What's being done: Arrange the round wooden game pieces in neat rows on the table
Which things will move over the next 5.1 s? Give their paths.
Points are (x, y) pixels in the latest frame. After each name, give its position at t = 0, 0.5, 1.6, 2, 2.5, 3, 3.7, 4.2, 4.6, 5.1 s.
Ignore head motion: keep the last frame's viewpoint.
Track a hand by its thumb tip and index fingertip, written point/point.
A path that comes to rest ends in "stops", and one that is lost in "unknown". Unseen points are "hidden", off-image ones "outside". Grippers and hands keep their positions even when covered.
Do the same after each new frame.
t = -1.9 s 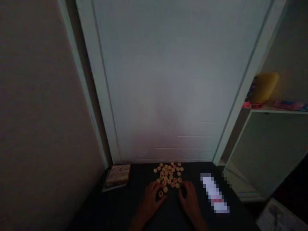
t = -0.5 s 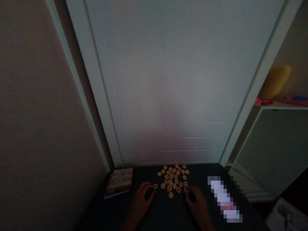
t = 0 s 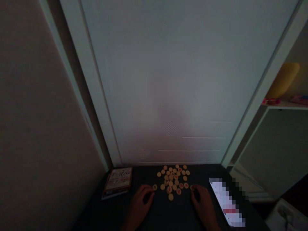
left hand: (154, 193)/(155, 192) (158, 199)/(160, 198) (170, 194)/(171, 192) (169, 193)/(170, 195) (167, 193)/(170, 183) (166, 188)/(167, 181) (165, 186)/(166, 180) (165, 187)/(166, 181) (163, 183)/(162, 178) (157, 183)/(158, 180)
right hand: (192, 193)/(192, 188) (191, 193)/(190, 189) (176, 196)/(172, 191) (173, 192)/(172, 191) (179, 183)/(177, 181) (180, 183)/(178, 182) (192, 179)/(192, 180) (187, 180)/(186, 173) (182, 185)/(179, 177) (180, 188)/(178, 179)

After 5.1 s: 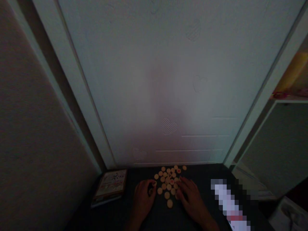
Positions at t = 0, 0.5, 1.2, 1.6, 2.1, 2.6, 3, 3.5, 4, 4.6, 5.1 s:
pile of round wooden game pieces: (170, 181) (170, 181) (170, 181) (170, 181) (173, 184) (171, 183) (166, 191) (165, 189) (169, 189) (169, 195) (170, 198)
left hand: (154, 187)/(156, 183) (160, 190)/(159, 180) (158, 189)/(158, 180) (159, 189)/(158, 179) (164, 182)/(162, 174) (172, 183)/(172, 174) (166, 192)/(167, 181) (164, 193)/(164, 180) (168, 185)/(167, 173) (171, 192)/(173, 177) (171, 213)/(171, 181)
right hand: (180, 192)/(177, 182) (174, 190)/(170, 183) (170, 183)/(168, 181) (190, 180)/(190, 178) (187, 177)/(185, 171) (176, 182)/(173, 174) (174, 180)/(172, 170) (174, 184)/(172, 175) (179, 182)/(176, 174) (176, 189)/(173, 178) (180, 194)/(178, 181)

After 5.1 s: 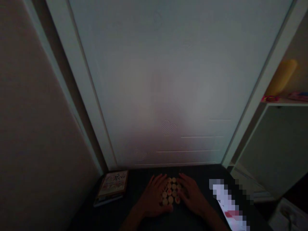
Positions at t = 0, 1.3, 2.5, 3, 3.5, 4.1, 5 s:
left hand: (171, 212)/(171, 180) (172, 210)/(172, 181) (166, 218)/(167, 180) (167, 217)/(169, 184) (157, 209)/(157, 181) (146, 208)/(146, 187) (170, 206)/(170, 181)
right hand: (179, 193)/(177, 181) (182, 217)/(180, 186) (172, 209)/(171, 182) (172, 206)/(170, 184) (180, 199)/(178, 184) (186, 205)/(185, 189) (176, 202)/(174, 181)

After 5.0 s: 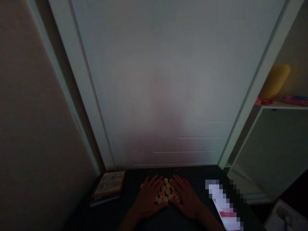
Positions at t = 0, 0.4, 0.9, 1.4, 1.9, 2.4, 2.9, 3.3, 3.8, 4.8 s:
pile of round wooden game pieces: (166, 191) (164, 184) (161, 185) stops
round wooden piece with red character: hidden hidden hidden hidden hidden (175, 170) (176, 171) (183, 184) (192, 201) (192, 199)
left hand: (166, 206)/(167, 181) (166, 198)/(167, 177) (147, 191)/(147, 186) (139, 190)/(143, 185) (134, 191)/(141, 184) (134, 191)/(140, 184) (135, 190)/(140, 184) (136, 188)/(140, 184) (137, 187)/(140, 185) (137, 190)/(140, 187)
right hand: (172, 202)/(171, 182) (169, 193)/(168, 176) (181, 201)/(176, 195) (176, 196)/(171, 188) unknown

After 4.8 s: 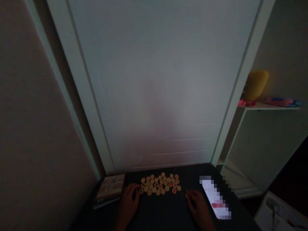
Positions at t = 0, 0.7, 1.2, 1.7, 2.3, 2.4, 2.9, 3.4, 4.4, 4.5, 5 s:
left hand: (137, 190)/(140, 187) (177, 209)/(178, 191) (171, 202)/(173, 186) (142, 194)/(142, 186) (142, 194)/(144, 191) stops
right hand: (187, 197)/(186, 191) (192, 204)/(185, 195) (192, 203)/(186, 193) (193, 203)/(188, 194) (187, 200)/(188, 196) (187, 199)/(188, 196) (188, 199)/(190, 196) (190, 200)/(189, 193) (192, 197)/(191, 191) stops

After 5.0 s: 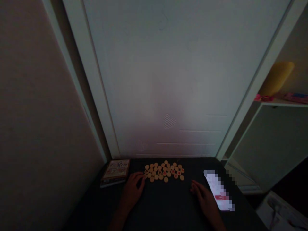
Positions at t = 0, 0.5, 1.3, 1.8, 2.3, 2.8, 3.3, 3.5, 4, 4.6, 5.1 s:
round wooden game piece: hidden hidden (183, 171) (183, 171) (183, 171) (183, 170) (168, 191) (166, 191) (167, 190) (167, 190) (168, 194)
left hand: (144, 179)/(146, 177) (144, 179)/(146, 177) (144, 179)/(145, 177) (144, 179)/(145, 177) (143, 179)/(145, 178) (146, 179)/(147, 178) (169, 192)/(170, 192) (168, 191)/(170, 191) (167, 191)/(169, 187) (169, 192)/(170, 190) (170, 195)/(172, 192)
right hand: (195, 187)/(192, 182) (191, 186)/(190, 184) (189, 190)/(189, 186) (191, 187)/(191, 180) (183, 173)/(181, 173) (183, 173)/(182, 171) (169, 198)/(168, 191) (168, 198)/(166, 191) (168, 194)/(166, 188) (169, 191)/(168, 191) (170, 190)/(169, 193)

